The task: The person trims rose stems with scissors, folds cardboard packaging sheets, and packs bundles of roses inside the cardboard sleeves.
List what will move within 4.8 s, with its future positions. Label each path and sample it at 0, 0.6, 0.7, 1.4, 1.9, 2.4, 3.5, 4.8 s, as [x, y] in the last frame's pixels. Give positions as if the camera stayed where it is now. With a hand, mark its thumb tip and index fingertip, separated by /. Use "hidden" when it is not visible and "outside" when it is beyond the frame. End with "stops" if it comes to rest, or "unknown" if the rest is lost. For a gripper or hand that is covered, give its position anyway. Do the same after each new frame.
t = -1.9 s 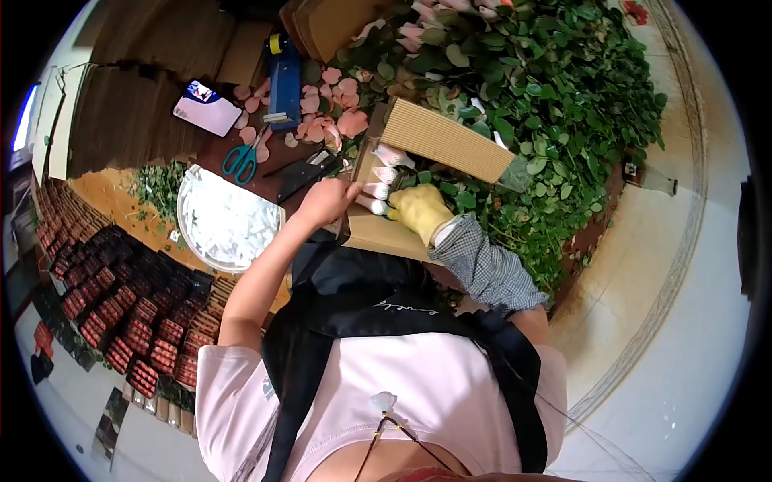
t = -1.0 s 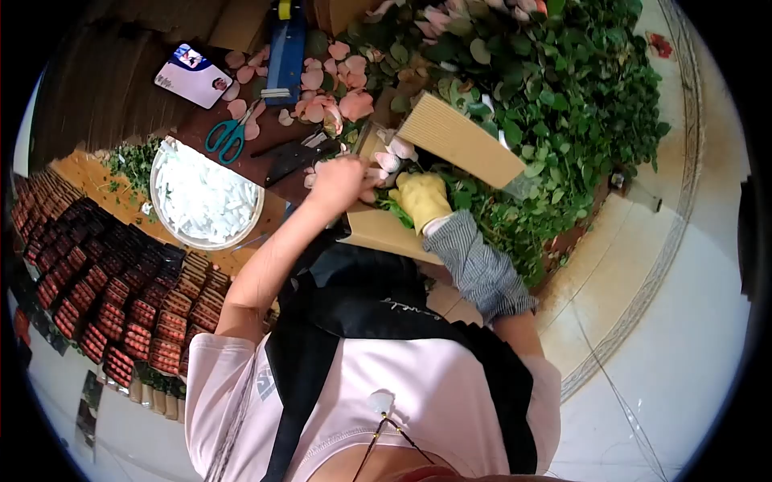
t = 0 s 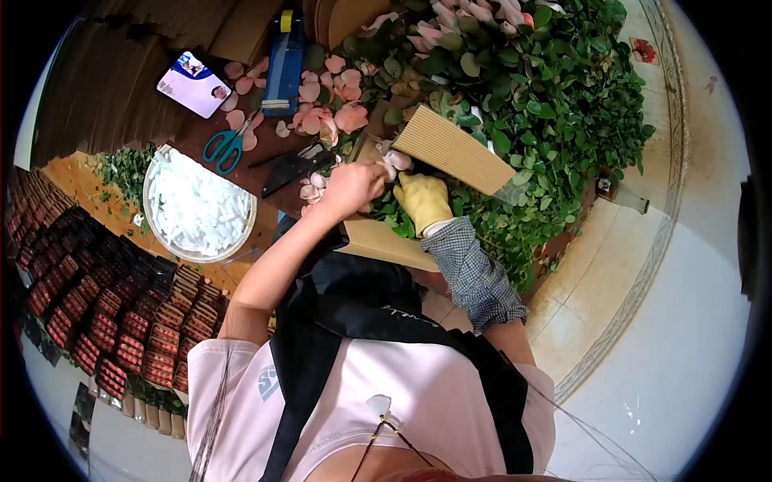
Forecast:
white mesh bud sleeve: [386, 170] [332, 163] hidden hidden hidden hidden hidden hidden
white mesh bud sleeve: [361, 205] [361, 205] [334, 191] [341, 149] hidden hidden hidden hidden
white mesh bud sleeve: [399, 159] [399, 159] [399, 159] [399, 159] [398, 163] [214, 213] hidden hidden
left hand: [385, 180]/[381, 176] [307, 156]/[304, 165] [323, 176]/[321, 176] [322, 153]/[322, 156] [388, 171]/[384, 167] [225, 208]/[212, 202] [373, 187]/[378, 177] [373, 183]/[378, 171]
right hand: [395, 190]/[406, 181] [398, 185]/[404, 181] [403, 190]/[411, 184] [405, 170]/[414, 172] [416, 177]/[421, 174] [391, 191]/[401, 183] [397, 184]/[395, 167] [394, 185]/[399, 174]

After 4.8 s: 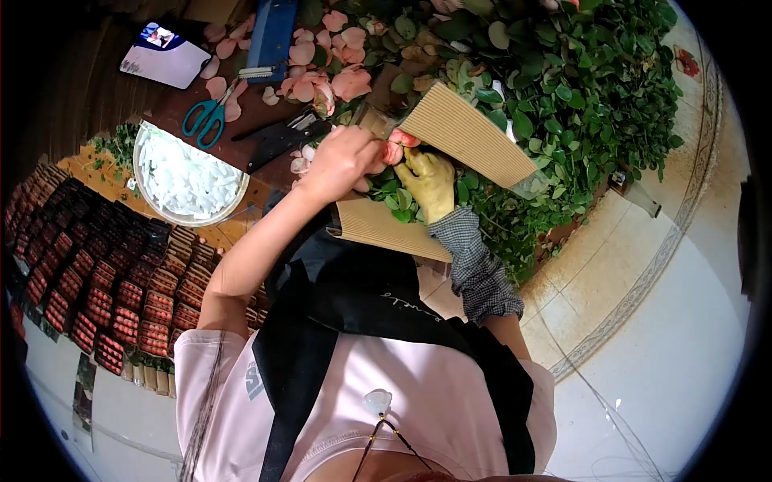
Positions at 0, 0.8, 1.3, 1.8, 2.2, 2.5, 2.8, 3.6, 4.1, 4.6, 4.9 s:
row of pink roses: [393, 157] [384, 158] [377, 162] [382, 161] [374, 160] [389, 164] [385, 158] [381, 149] [385, 146] [385, 144] [381, 151]
left hand: [372, 163]/[379, 150] [363, 156]/[365, 147] [358, 152]/[358, 143] [370, 166]/[373, 159] [352, 152]/[337, 154] [373, 183]/[385, 167] [375, 179]/[381, 166] [379, 152]/[372, 130] [386, 160]/[381, 158] [386, 172]/[376, 147] [387, 171]/[376, 146]
right hand: [397, 162]/[404, 150] [393, 163]/[404, 150] [385, 179]/[398, 164] [390, 173]/[399, 160] [384, 176]/[397, 164] [403, 177]/[418, 160] [393, 161]/[407, 150] [397, 158]/[400, 127] [400, 152]/[401, 135] [384, 86]/[411, 21] outside

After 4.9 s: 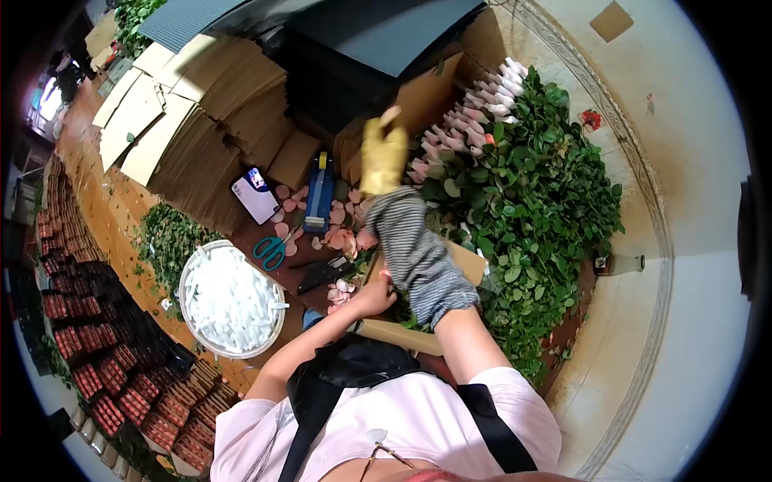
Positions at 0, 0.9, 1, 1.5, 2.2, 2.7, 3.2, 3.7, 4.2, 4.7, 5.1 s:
large corrugated cardboard sheet: [422, 99] [443, 244] [442, 244] [434, 253] [436, 248] [434, 243] [435, 243] [435, 244] [438, 243] [427, 236] [427, 236]
small cardboard piece: [293, 159] [293, 159] [293, 159] [293, 159] [298, 147] [289, 150] [295, 148] [305, 180] [391, 289] [390, 274] [388, 279]
left hand: [395, 294]/[387, 280] [371, 300]/[358, 299] [371, 296]/[357, 297] [358, 302]/[357, 302] [304, 172]/[296, 165] [307, 169]/[286, 160] [301, 171]/[297, 168] [321, 213]/[283, 153] [387, 276]/[371, 274] [386, 297]/[383, 286] [383, 294]/[378, 286]
right hand: [380, 122]/[402, 114] [412, 317]/[415, 279] [404, 319]/[408, 279] [396, 311]/[396, 268] [395, 308]/[398, 267] [395, 310]/[396, 269] [396, 309]/[398, 269] [396, 309]/[395, 272] [413, 295]/[412, 289] [401, 296]/[400, 279] [453, 332]/[468, 319]

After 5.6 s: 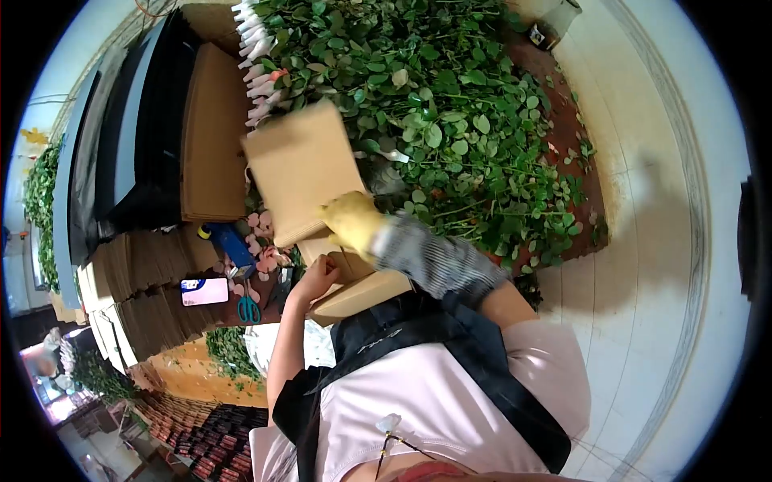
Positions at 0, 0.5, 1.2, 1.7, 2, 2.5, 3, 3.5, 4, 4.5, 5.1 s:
large corrugated cardboard sheet: [314, 199] [326, 210] stops
leafy rose with netted bud: hidden [442, 160] [389, 259] [383, 265] stops
leafy rose with netted bud: hidden hidden hidden [457, 151] [466, 125] [403, 244] [406, 245] [380, 252] stops
leafy rose with netted bud: hidden hidden hidden hidden hidden hidden hidden hidden [386, 61] [358, 43] [360, 83]
left hand: [338, 270]/[330, 266] [337, 271]/[331, 265] [337, 273]/[337, 269] [340, 284]/[342, 270] [342, 287]/[346, 273] [338, 286]/[335, 279] [333, 277]/[331, 264] [333, 278]/[332, 270] [336, 279]/[336, 262] stops
right hand: [336, 234]/[328, 216] [446, 157]/[447, 144] [418, 250]/[415, 249] [465, 152]/[464, 150] [510, 116]/[510, 112] [454, 231]/[456, 237] [454, 239]/[456, 241] [409, 146]/[411, 131] [409, 81]/[411, 61] [374, 58]/[374, 42] [395, 95]/[398, 91]

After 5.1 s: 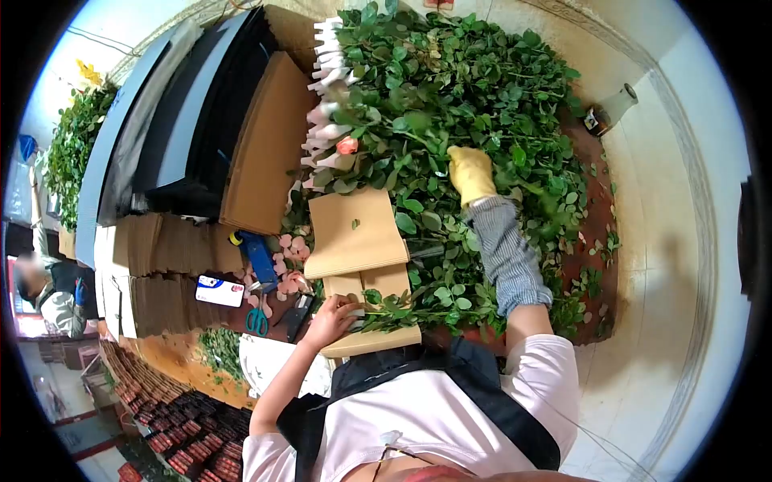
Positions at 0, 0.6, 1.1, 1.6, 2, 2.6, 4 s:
leafy rose with netted bud: [422, 142] [450, 252] [448, 286] [422, 309] [420, 309] [405, 307] [405, 307]
leafy rose with netted bud: hidden hidden [416, 209] [401, 228] [401, 228] [401, 228] [410, 292]
left hand: [354, 319]/[358, 306] [355, 318]/[353, 305] [353, 318]/[352, 305] [353, 318]/[351, 305] [349, 317]/[349, 305] [353, 317]/[349, 292] [352, 316]/[345, 294]
right hand: [451, 162]/[455, 158] [496, 271]/[493, 252] [518, 305]/[500, 288] [470, 293]/[466, 294] [465, 310]/[459, 306] [466, 245]/[476, 221] [454, 300]/[451, 297]

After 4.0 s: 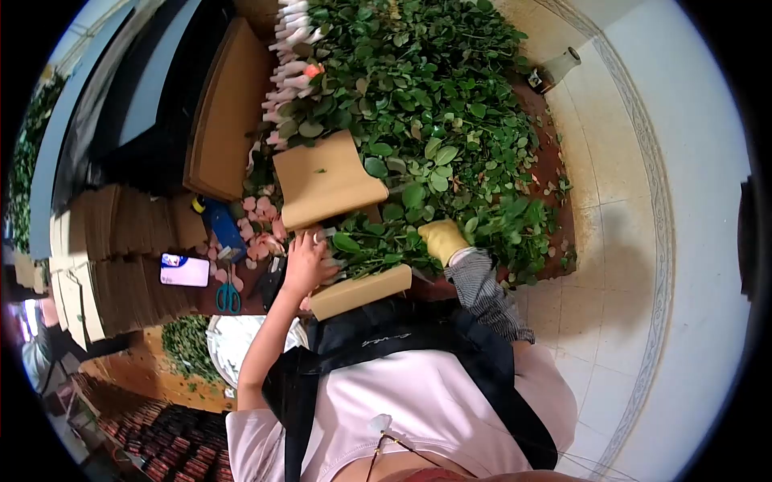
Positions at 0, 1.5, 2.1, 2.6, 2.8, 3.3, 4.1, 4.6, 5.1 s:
bunch of leafy netted roses: hidden [388, 99] [386, 106] [369, 67] [385, 52] [381, 73] hidden hidden hidden
leafy rose with netted bud: hidden hidden hidden hidden hidden [384, 117] [399, 217] [389, 217] [378, 215]
left hand: [332, 268]/[323, 245] [333, 270]/[326, 243] [334, 272]/[327, 244] [334, 269]/[326, 242] [334, 268]/[327, 242] [335, 268]/[326, 242] [337, 266]/[322, 238] [324, 268]/[316, 246] [323, 278]/[313, 280]
right hand: [430, 239]/[426, 237] [387, 147]/[390, 146] [404, 119]/[401, 117] [441, 63]/[428, 48] [425, 49]/[422, 40] [417, 122]/[410, 116] [455, 210]/[465, 216] [439, 228]/[436, 214] [358, 267]/[363, 268]

